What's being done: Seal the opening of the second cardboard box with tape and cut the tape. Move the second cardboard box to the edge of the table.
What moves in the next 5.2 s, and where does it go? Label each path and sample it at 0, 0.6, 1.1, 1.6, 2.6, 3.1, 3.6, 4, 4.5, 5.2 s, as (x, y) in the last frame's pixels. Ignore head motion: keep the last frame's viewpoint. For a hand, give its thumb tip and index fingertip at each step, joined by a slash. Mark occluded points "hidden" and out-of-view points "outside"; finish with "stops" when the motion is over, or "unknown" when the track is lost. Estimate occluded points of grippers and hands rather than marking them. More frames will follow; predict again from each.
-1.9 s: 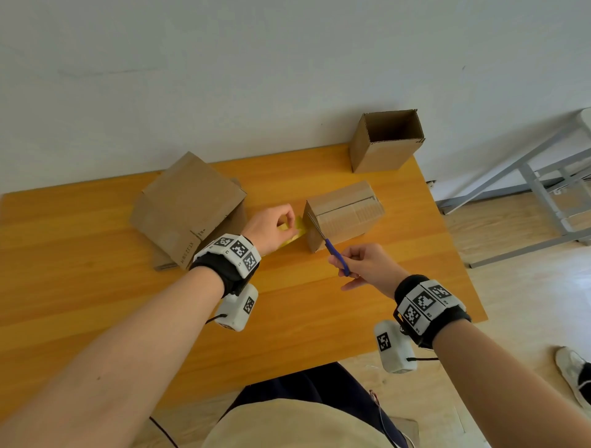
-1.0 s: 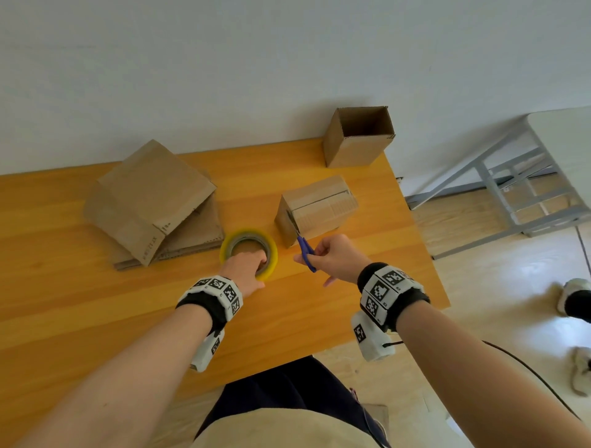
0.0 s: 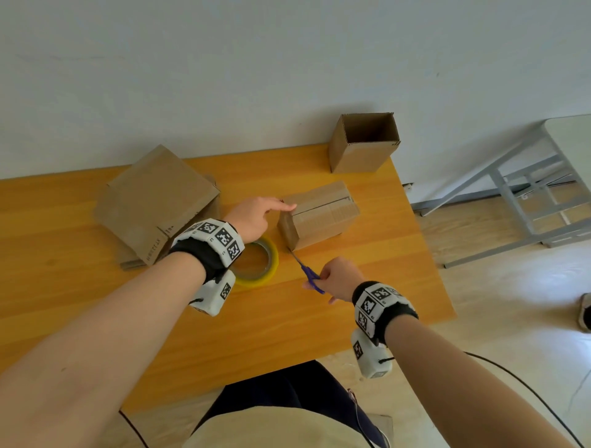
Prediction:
small brown cardboard box: (319, 214) (319, 214) (320, 210) (316, 203) (314, 205) (317, 210) (317, 218) (306, 198) (288, 159) (292, 142)
left hand: (260, 212)/(293, 203) (269, 216)/(294, 203) (303, 227)/(297, 194) (305, 220)/(302, 190) (311, 188)/(276, 189) (282, 182)/(295, 209) (280, 189)/(289, 199) (275, 169)/(284, 177) (257, 152)/(258, 145) (265, 151)/(254, 136)
right hand: (302, 283)/(323, 292) (319, 287)/(322, 287) (313, 256)/(317, 258) (314, 220)/(314, 196) (330, 190)/(343, 189) (355, 194)/(348, 204) (357, 192)/(349, 208) (336, 200)/(337, 189) (326, 144)/(322, 153) (317, 145)/(326, 132)

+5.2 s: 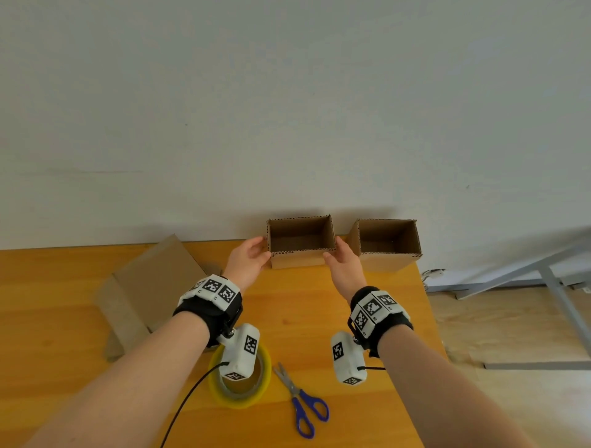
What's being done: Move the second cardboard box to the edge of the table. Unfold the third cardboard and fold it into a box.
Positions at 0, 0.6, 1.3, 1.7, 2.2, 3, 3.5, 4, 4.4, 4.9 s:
brown cardboard box with flaps: (150, 290) (150, 290) (147, 298) (146, 296) (190, 291) (302, 303) (311, 303) (310, 307) (309, 313) (311, 316)
left hand: (268, 255)/(262, 235) (165, 275)/(170, 257) (121, 328)/(109, 322) (118, 322)/(111, 320) (157, 313)/(143, 299) (254, 304)/(252, 290) (262, 307)/(262, 289) (269, 296)/(278, 296) (268, 301)/(279, 296) (278, 305)/(279, 286)
right hand: (326, 251)/(338, 235) (253, 260)/(262, 239) (182, 282)/(201, 263) (191, 284)/(206, 261) (243, 290)/(256, 269) (349, 315)/(350, 305) (356, 321)/(355, 310) (347, 328)/(345, 307) (356, 308)/(343, 308) (340, 315)/(345, 297)

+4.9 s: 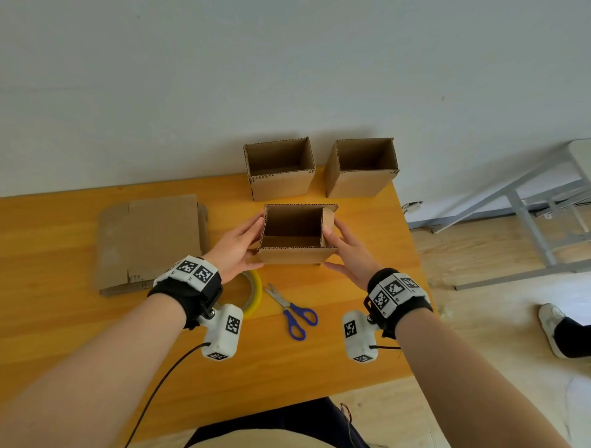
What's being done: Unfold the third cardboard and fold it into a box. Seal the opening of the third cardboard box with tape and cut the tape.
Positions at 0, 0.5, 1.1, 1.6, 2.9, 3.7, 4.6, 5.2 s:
yellow tape roll: (241, 291) (241, 291) (241, 291) (241, 291) (241, 291) (235, 277) (252, 213) (265, 214)
brown cardboard box with flaps: (296, 234) (299, 235) (294, 239) (301, 242) (297, 249) stops
left hand: (264, 222)/(263, 210) (271, 230)/(268, 213) (267, 238)/(266, 211) (269, 233)/(281, 213) (256, 249)/(253, 252) (247, 305)/(250, 285) (270, 212)/(278, 193) (295, 211)/(303, 198)
right hand: (324, 229)/(328, 216) (320, 236)/(328, 218) (308, 255)/(325, 206) (317, 236)/(320, 207) (306, 243)/(301, 213) (307, 242)/(301, 212) (307, 245)/(299, 214) (296, 207)/(291, 208)

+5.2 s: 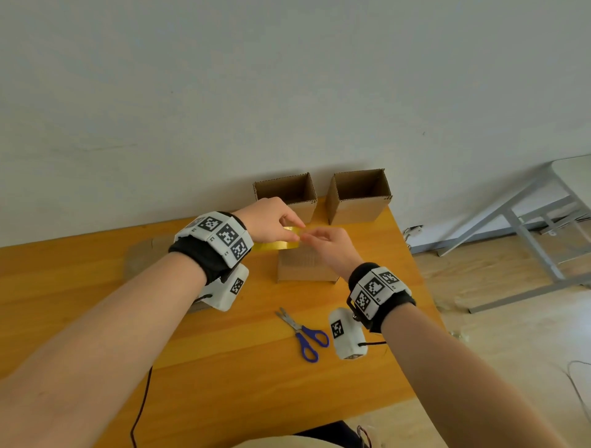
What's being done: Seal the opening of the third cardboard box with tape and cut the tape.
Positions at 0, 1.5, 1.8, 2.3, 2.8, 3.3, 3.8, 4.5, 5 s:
yellow tape roll: (274, 241) (289, 240) (264, 249) (265, 255) (268, 254) (267, 245) (273, 236) (264, 222) (266, 221)
left hand: (301, 236)/(307, 224) (310, 229)/(311, 231) (294, 235)/(293, 238) (295, 242)/(293, 244) (299, 240)/(295, 244) (287, 263)/(294, 226) (264, 240)/(249, 252) (251, 225)/(252, 220) (256, 220)/(256, 215)
right hand: (302, 232)/(298, 234) (315, 248)/(316, 239) (311, 258)/(313, 245) (316, 249)/(306, 250) (297, 246)/(294, 247) (298, 244)/(299, 254) (306, 247)/(304, 255) (320, 244)/(318, 247) (322, 244)/(322, 249)

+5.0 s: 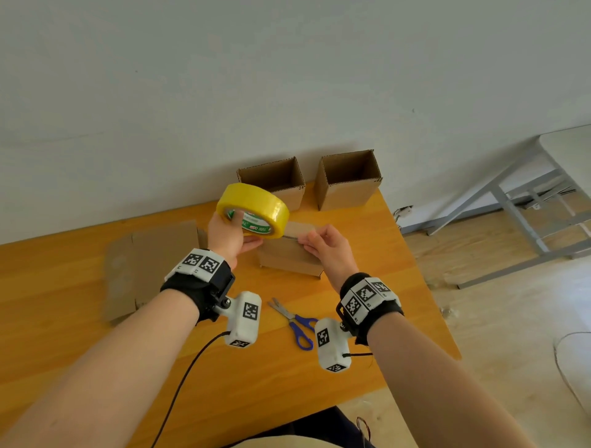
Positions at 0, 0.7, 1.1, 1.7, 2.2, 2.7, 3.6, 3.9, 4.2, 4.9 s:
yellow tape roll: (252, 211) (261, 205) (266, 208) (285, 212) (290, 213) (284, 212) (265, 220) (267, 222) (258, 222) (230, 225)
left hand: (241, 210)/(241, 205) (258, 209)/(256, 206) (261, 211)/(256, 203) (276, 211)/(267, 204) (280, 212)/(270, 206) (274, 213)/(265, 209) (251, 221)/(241, 225) (252, 222)/(240, 227) (243, 226)/(235, 224) (211, 228)/(204, 222)
right hand: (312, 232)/(312, 236) (327, 229)/(326, 233) (338, 238)/(334, 243) (345, 248)/(341, 252) (340, 249)/(337, 257) (333, 249)/(328, 259) (327, 257)/(324, 234) (278, 268)/(297, 224) (292, 261)/(298, 224) (269, 273)/(280, 213)

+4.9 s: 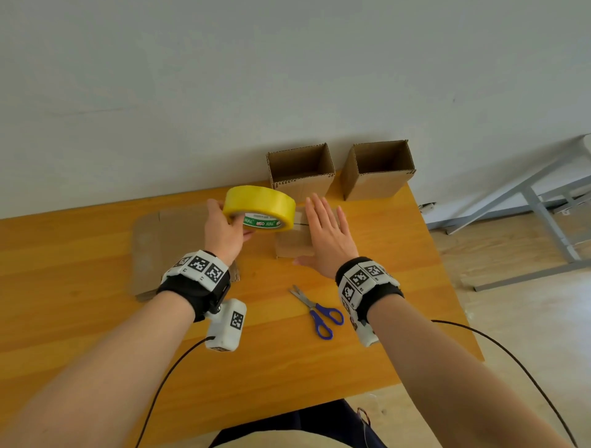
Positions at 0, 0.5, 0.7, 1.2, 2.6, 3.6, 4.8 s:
yellow tape roll: (260, 209) (255, 207) (248, 213) (248, 216) (242, 221) (255, 243) (257, 269)
brown cardboard box with flaps: (307, 234) (307, 234) (307, 234) (307, 234) (307, 234) (322, 240) (330, 239)
left hand: (241, 211)/(234, 204) (235, 209)/(224, 202) (229, 215)/(219, 205) (229, 219)/(216, 211) (224, 223)/(220, 205) (261, 256)/(250, 232) (286, 258)/(284, 236)
right hand: (295, 261)/(310, 200) (299, 255)/(306, 200) (300, 257)/(308, 202) (300, 259)/(301, 207) (298, 254)/(306, 209) (293, 263)/(284, 226) (321, 290)/(328, 274)

